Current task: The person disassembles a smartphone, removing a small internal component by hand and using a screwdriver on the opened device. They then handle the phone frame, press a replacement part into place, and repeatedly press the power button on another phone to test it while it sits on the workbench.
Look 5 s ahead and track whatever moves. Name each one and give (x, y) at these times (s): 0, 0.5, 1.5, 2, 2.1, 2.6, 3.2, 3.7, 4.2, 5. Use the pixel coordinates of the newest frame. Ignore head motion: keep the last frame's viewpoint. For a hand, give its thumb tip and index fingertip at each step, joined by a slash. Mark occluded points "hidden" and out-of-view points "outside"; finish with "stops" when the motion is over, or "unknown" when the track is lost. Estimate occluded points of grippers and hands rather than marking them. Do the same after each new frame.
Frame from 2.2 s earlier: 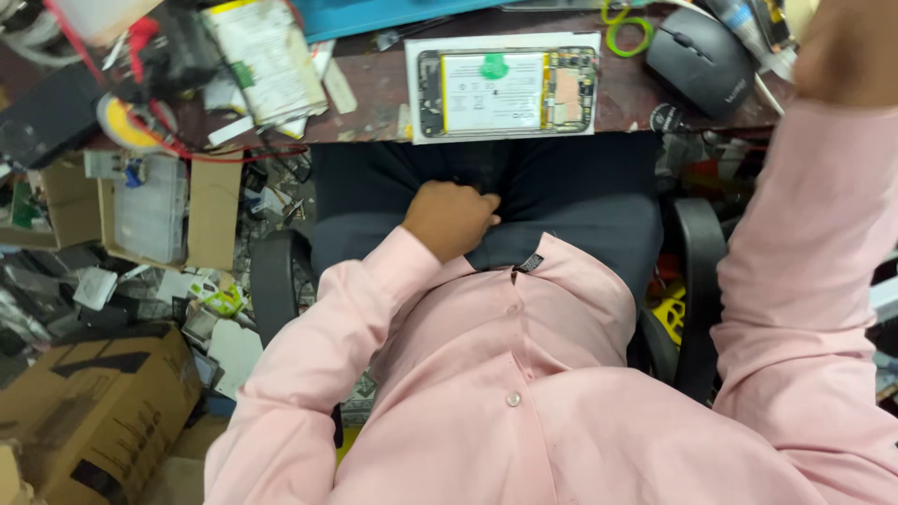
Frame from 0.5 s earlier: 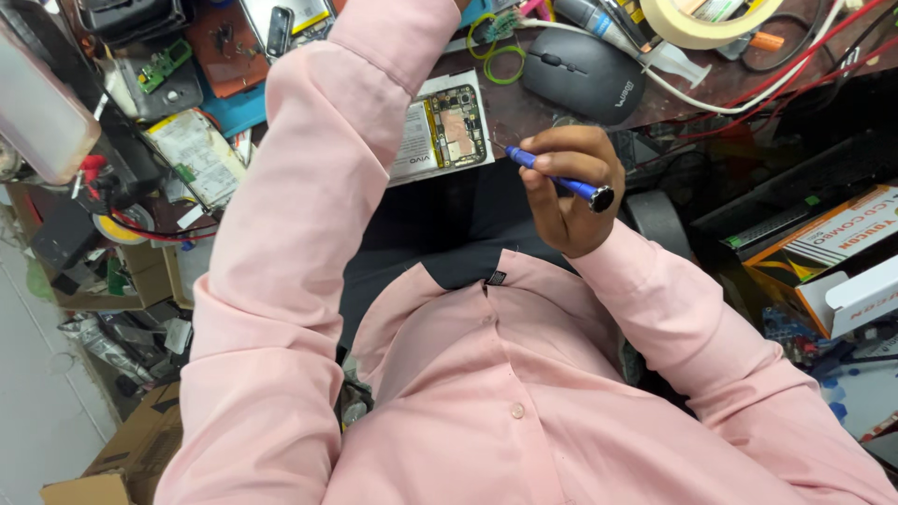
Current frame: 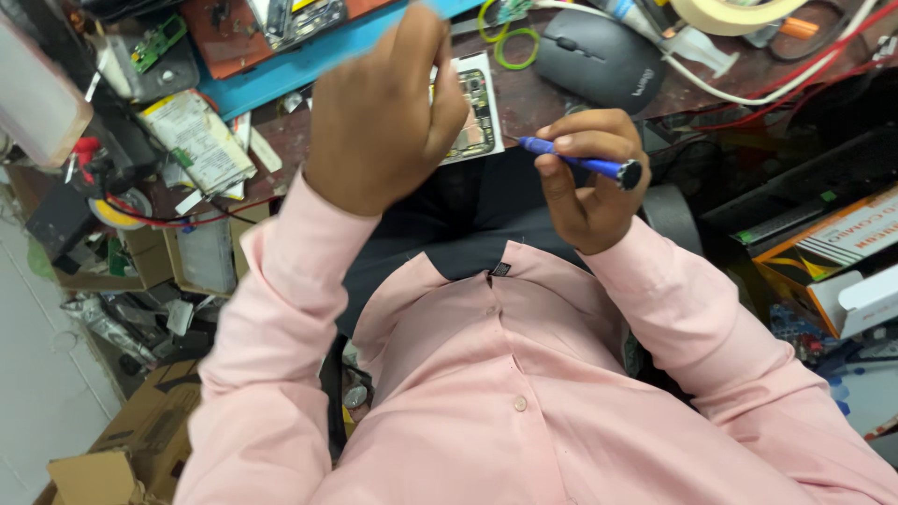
blue precision screwdriver: (578, 159) (615, 132) (650, 110) (627, 123) (625, 124) (630, 123) (631, 124) (622, 107) (614, 115) (545, 191)
small phone component: hidden hidden hidden hidden hidden hidden (509, 115) (564, 102) (553, 75) (534, 23)
thin yellow-green rubber band: (494, 20) (494, 20) hidden hidden hidden (466, 88) (477, 130) (523, 97) (505, 31) outside
left hand: (449, 64)/(432, 63) (495, 89)/(475, 73) unknown
right hand: (540, 153)/(566, 143) (584, 131)/(614, 113) (621, 103)/(655, 92) (600, 119)/(631, 105) (597, 119)/(629, 104) (600, 122)/(638, 106) (591, 131)/(598, 106) (581, 107)/(580, 115) (577, 104)/(563, 103) (528, 216)/(543, 139)

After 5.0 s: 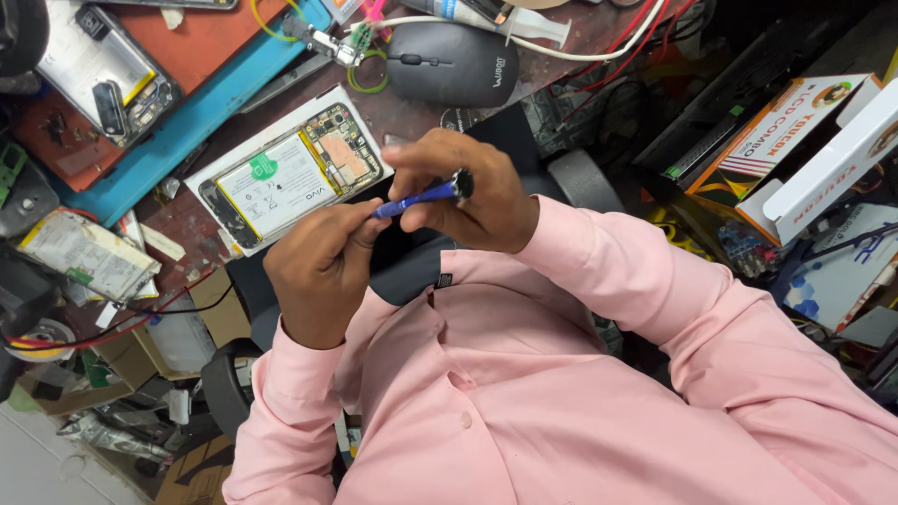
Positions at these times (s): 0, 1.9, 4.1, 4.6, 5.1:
blue precision screwdriver: (421, 198) (479, 108) hidden hidden hidden
left hand: (381, 215)/(375, 201) (187, 236)/(188, 246) unknown
right hand: (407, 228)/(392, 152) (469, 110)/(492, 81) unknown

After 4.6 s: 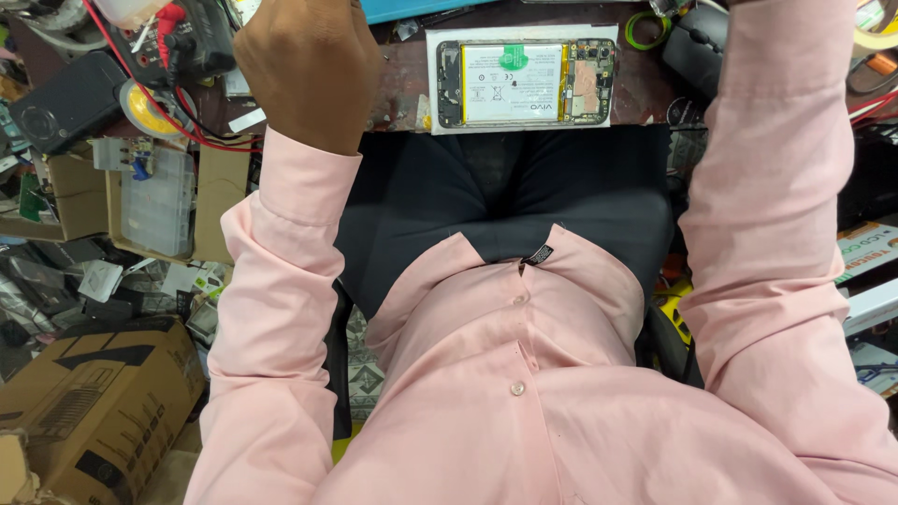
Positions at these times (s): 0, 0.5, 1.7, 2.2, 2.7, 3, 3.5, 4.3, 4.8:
blue phone back housing frame: hidden (664, 77) (509, 147) (496, 132) (499, 138) (512, 154) (534, 159) (537, 206) (537, 181)
left hand: outside (414, 63)/(413, 56) (441, 161)/(442, 153) (426, 150)/(428, 143) (433, 153)/(435, 150) (446, 157)/(451, 151) (456, 166)/(458, 155) (481, 199)/(475, 191) (470, 184)/(464, 173)

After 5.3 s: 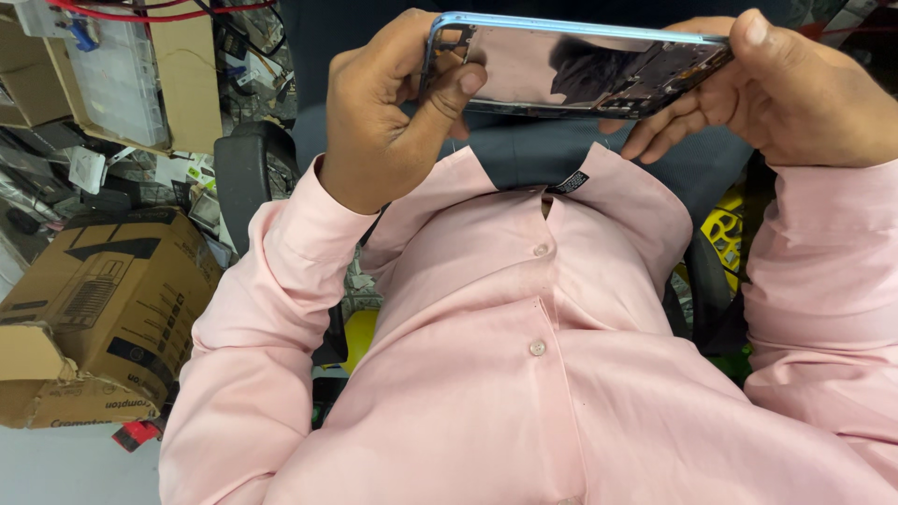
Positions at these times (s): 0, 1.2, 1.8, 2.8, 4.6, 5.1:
blue phone back housing frame: (575, 65) outside outside outside outside (580, 174)
left hand: (480, 70)/(472, 50) (352, 10)/outside outside outside unknown
right hand: (742, 27)/(626, 63) (741, 67)/outside (708, 28)/outside (716, 3)/outside (755, 23)/outside (622, 207)/(630, 171)

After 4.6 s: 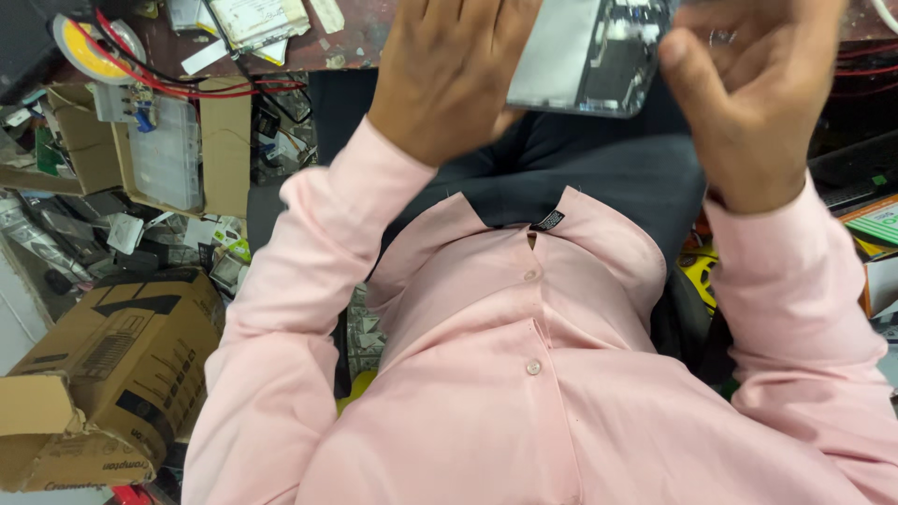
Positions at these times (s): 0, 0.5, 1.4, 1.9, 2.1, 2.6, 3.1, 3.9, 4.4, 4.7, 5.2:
blue phone back housing frame: (568, 53) (547, 200) (538, 280) (544, 285) (541, 282) (549, 229) (550, 224) (521, 276) (542, 283) (558, 288) (545, 294)
smartphone body with battery and black screen: hidden (547, 194) (533, 263) (541, 267) (538, 264) (549, 223) (549, 217) (523, 260) (539, 261) (566, 274) (524, 241)
right hand: (659, 76)/(695, 17) (590, 232)/(594, 201) (565, 287)/(573, 262) (580, 289)/(584, 264) (594, 287)/(580, 261) (593, 239)/(597, 202) (570, 239)/(570, 199) (558, 281)/(560, 254) (586, 297)/(593, 262) (588, 304)/(596, 269) (570, 295)/(565, 269)

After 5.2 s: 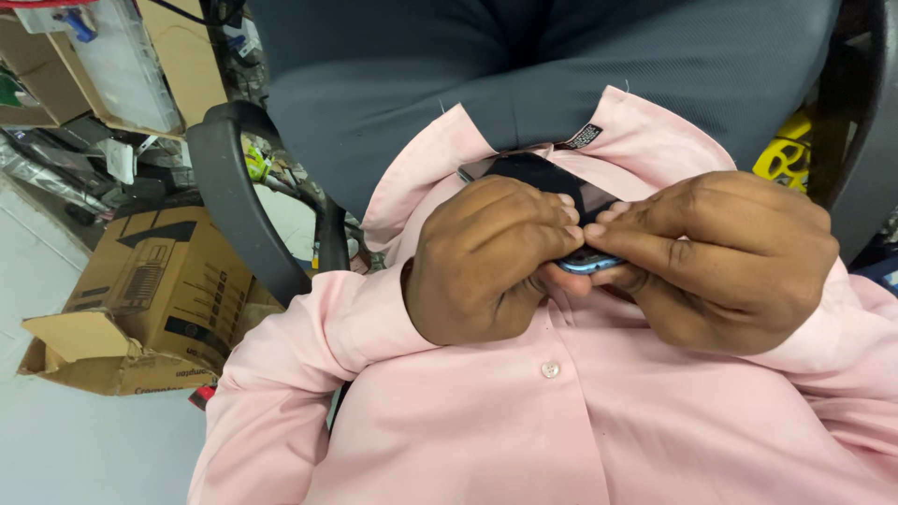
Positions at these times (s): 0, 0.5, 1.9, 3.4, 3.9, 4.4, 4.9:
blue phone back housing frame: (578, 261) (564, 217) (596, 253) (479, 177) (452, 210) (469, 174) (513, 144)
smartphone body with battery and black screen: (550, 189) (564, 185) (592, 224) (457, 179) (432, 211) (444, 179) (487, 151)
left hand: (599, 279)/(570, 235) (556, 236)/(548, 195) (569, 305)/(550, 226) (508, 168)/(449, 81) (487, 180)/(389, 125) (488, 142)/(398, 87) (488, 128)/(444, 67)
right hand: (610, 255)/(606, 229) (586, 221)/(596, 184) (594, 207)/(596, 170) outside unknown

